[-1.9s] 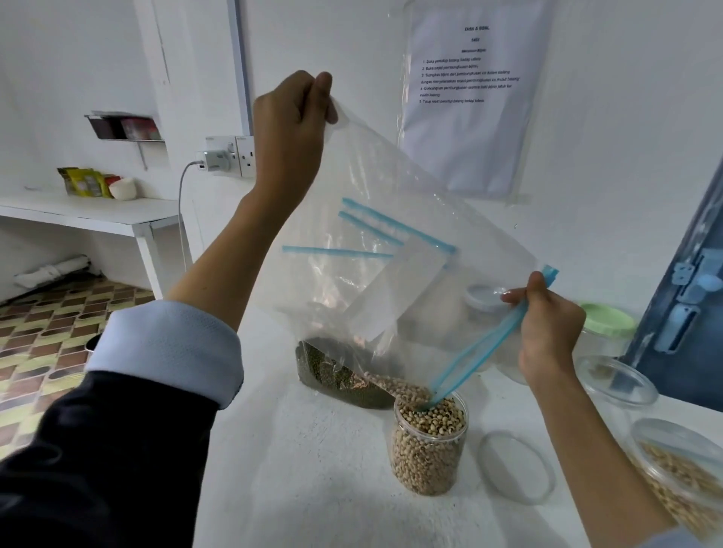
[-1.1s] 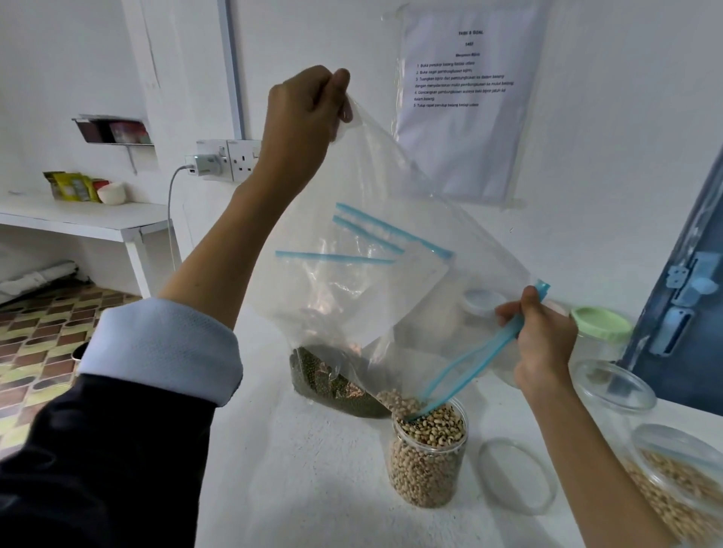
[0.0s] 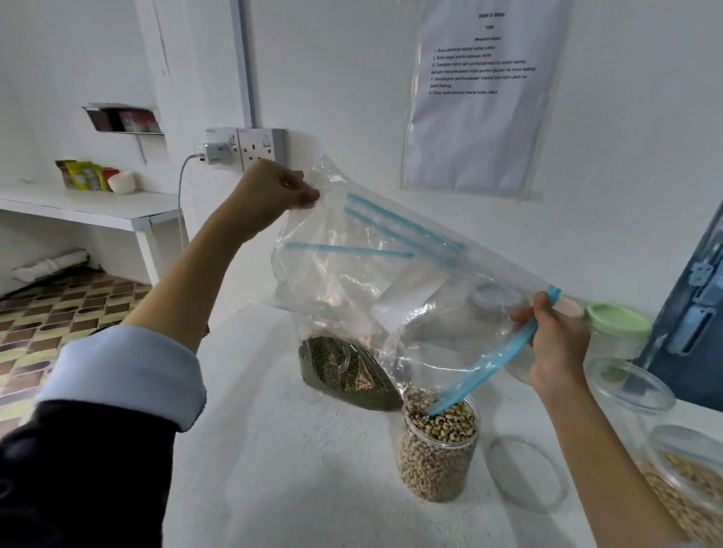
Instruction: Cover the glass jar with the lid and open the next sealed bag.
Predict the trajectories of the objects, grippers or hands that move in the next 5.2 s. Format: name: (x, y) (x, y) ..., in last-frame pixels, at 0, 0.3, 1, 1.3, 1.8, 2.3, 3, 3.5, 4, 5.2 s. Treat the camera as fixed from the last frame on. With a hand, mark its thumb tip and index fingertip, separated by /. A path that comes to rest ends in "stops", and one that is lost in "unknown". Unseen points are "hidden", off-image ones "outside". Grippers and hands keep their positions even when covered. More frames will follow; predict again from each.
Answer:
clear zip bag with blue seal: (412, 288) (405, 288) (419, 315) (421, 331) (446, 303) (454, 310) (460, 305) (463, 303) (453, 285) outside
left hand: (316, 198)/(310, 190) (343, 218)/(320, 186) (312, 266)/(308, 265) (312, 287)/(303, 281) (370, 291)/(363, 275) (374, 284)/(374, 285) (382, 277)/(377, 277) (385, 274)/(380, 277) (376, 261)/(365, 259) outside/(717, 336)
right hand: (540, 291)/(523, 309) (537, 286)/(520, 304) (543, 290)/(527, 305) (542, 288)/(526, 302) (544, 303)/(545, 308) (531, 312)/(538, 312) (532, 312)/(540, 310) (533, 312)/(544, 310) (531, 299)/(539, 296) outside

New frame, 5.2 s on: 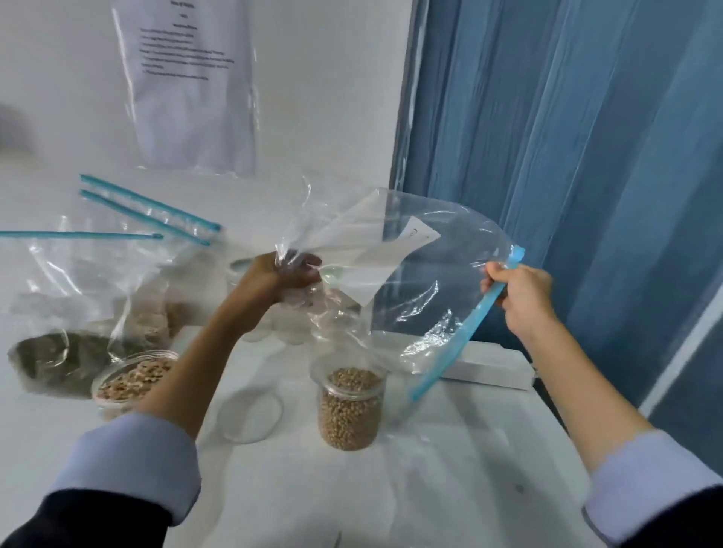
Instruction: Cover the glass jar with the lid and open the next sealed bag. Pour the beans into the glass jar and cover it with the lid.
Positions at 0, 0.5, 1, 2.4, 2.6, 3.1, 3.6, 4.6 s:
clear zip bag with blue seal: (395, 277) (450, 310) (467, 397) (473, 480) (473, 479) (450, 452) stops
clear jar of black-eyed beans: (130, 390) (130, 390) (130, 390) (130, 390) (130, 390) (130, 390) (130, 390) (141, 409)
long white cardboard box: (474, 364) (474, 364) (474, 364) (445, 358) (451, 351) (448, 367) (453, 361) (453, 361)
left hand: (321, 286)/(320, 267) (302, 244)/(373, 260) (425, 344)/(433, 356) (451, 450)/(427, 398) (451, 448)/(427, 397) (452, 438)/(427, 393) (426, 342)/(414, 334) (144, 347)/(157, 358)
right hand: (486, 267)/(490, 266) (513, 278)/(515, 277) (486, 293)/(488, 302) (497, 374)/(483, 368) (503, 355)/(491, 353) (488, 381)/(483, 385) (444, 324)/(447, 327) (224, 436)/(227, 369)

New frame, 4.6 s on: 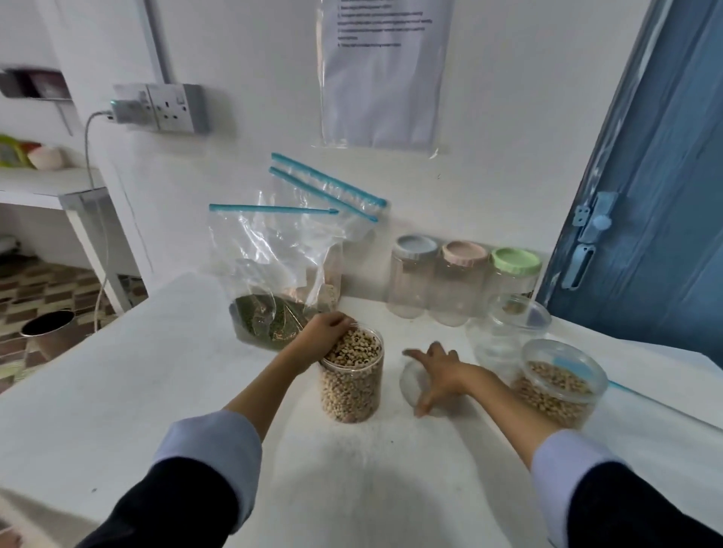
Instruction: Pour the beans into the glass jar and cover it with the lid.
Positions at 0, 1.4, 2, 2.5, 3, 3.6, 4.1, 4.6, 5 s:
clear jar of black-eyed beans: (351, 375) (348, 376) (349, 377) (351, 385) (349, 388) (353, 393) (349, 397) (367, 412) (396, 435)
clear round lid: (425, 385) (351, 344) (347, 344) (350, 356) (347, 358) (350, 361) (344, 362) (363, 365) (394, 398)
left hand: (347, 318)/(354, 329) (339, 336)/(355, 338) (314, 328)/(344, 336) (325, 330)/(348, 339) (340, 328)/(350, 338) (333, 340)/(347, 350) (345, 343)/(348, 342) (333, 360)/(357, 372) (353, 378)/(372, 392)
right hand: (414, 411)/(404, 346) (351, 382)/(359, 341) (339, 377)/(349, 312) (388, 365)/(317, 337) (356, 388)/(306, 342) (318, 337)/(375, 341) (322, 390)/(307, 341) (329, 362)/(356, 334) (366, 408)/(370, 351)

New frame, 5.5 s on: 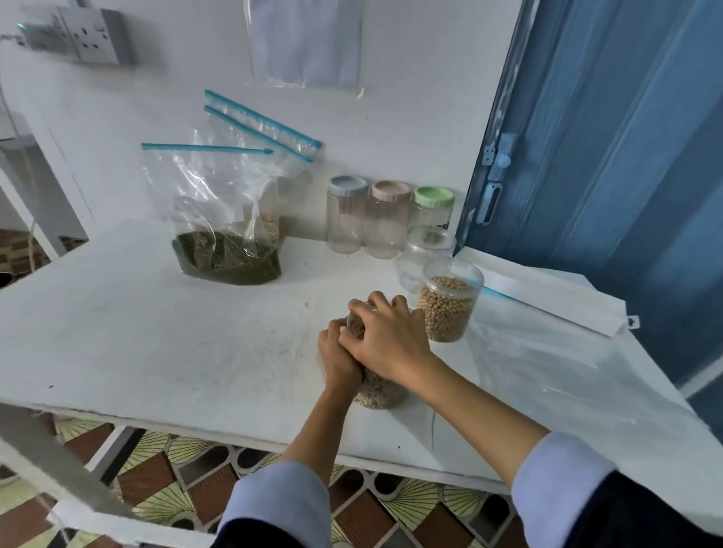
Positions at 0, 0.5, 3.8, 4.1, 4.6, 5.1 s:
clear jar of black-eyed beans: (381, 371) (440, 358) (440, 330) (440, 330) (440, 330) hidden
clear round lid: (367, 324) (437, 305) (453, 317) (453, 317) (453, 317) hidden
empty clear jar: (424, 258) (424, 258) (278, 303) (280, 302) (281, 299) (273, 290)
clear round lid: (430, 238) (430, 238) (265, 269) (339, 260) (343, 324) (348, 311)
left hand: (344, 325)/(363, 335) (410, 309)/(424, 312) (280, 303)/(264, 269) (284, 308)/(262, 272) (293, 306)/(264, 269) (213, 257)/(202, 199)
right hand: (343, 324)/(351, 307) (408, 314)/(409, 289) (234, 290)/(231, 245) (335, 248)/(336, 234) (348, 311)/(360, 304) (305, 219)/(304, 221)

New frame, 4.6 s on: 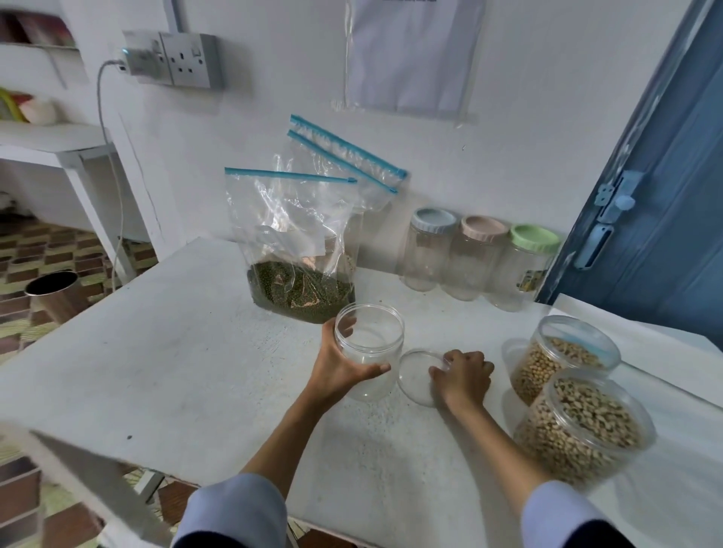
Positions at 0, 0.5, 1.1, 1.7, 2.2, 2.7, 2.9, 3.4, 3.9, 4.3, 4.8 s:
empty clear jar: (369, 351) (360, 340) stops
clear round lid: (426, 377) (429, 360) stops
left hand: (394, 371)/(352, 316) (314, 311)/(294, 237) (303, 207)/(304, 185) (310, 145)/(314, 144) (301, 148)/(296, 151) (221, 159)/(215, 161) (216, 162)/(207, 152) (259, 186)/(261, 190) (260, 202)/(270, 200) (261, 194)/(267, 202) (208, 214)/(201, 218)
right hand: (436, 366)/(447, 357) (394, 259)/(391, 260) (353, 197)/(353, 201) (307, 147)/(311, 152) (311, 141)/(308, 146) (360, 150)/(354, 155) (361, 152)/(354, 156) (290, 178)/(286, 197) (242, 182)/(251, 204) (261, 185)/(262, 202) (331, 192)/(335, 194)

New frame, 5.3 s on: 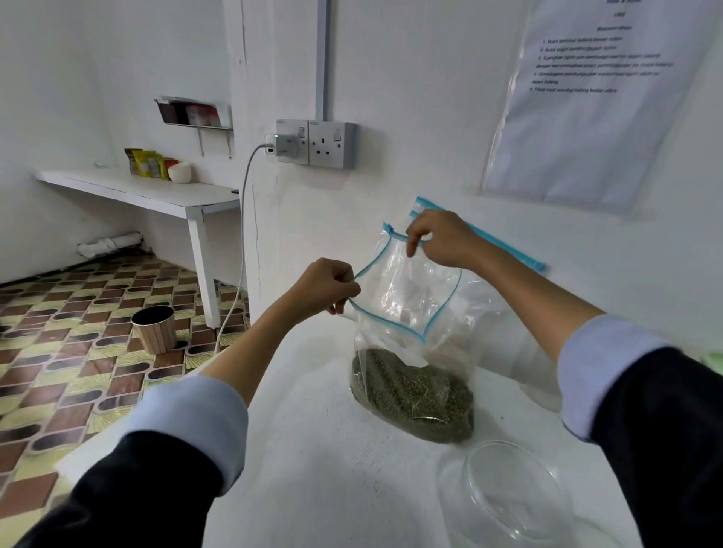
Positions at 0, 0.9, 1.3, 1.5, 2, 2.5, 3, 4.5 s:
zip bag of green beans: (412, 350) (423, 323) (429, 326) (437, 319) (430, 322) (429, 285) (416, 286) (415, 301)
left hand: (352, 291)/(344, 295) (343, 346)/(349, 364) (348, 345)/(360, 366) (345, 339)/(365, 352) (336, 343)/(362, 352) (310, 271)/(317, 270) (280, 216)/(299, 219) (278, 219)/(285, 215)
right hand: (429, 243)/(410, 254) (401, 208)/(409, 224) (431, 221)/(433, 226) (436, 202)/(441, 216) (423, 204)/(425, 214) (481, 177)/(482, 187) (512, 166)/(507, 174) (551, 195)/(544, 210)

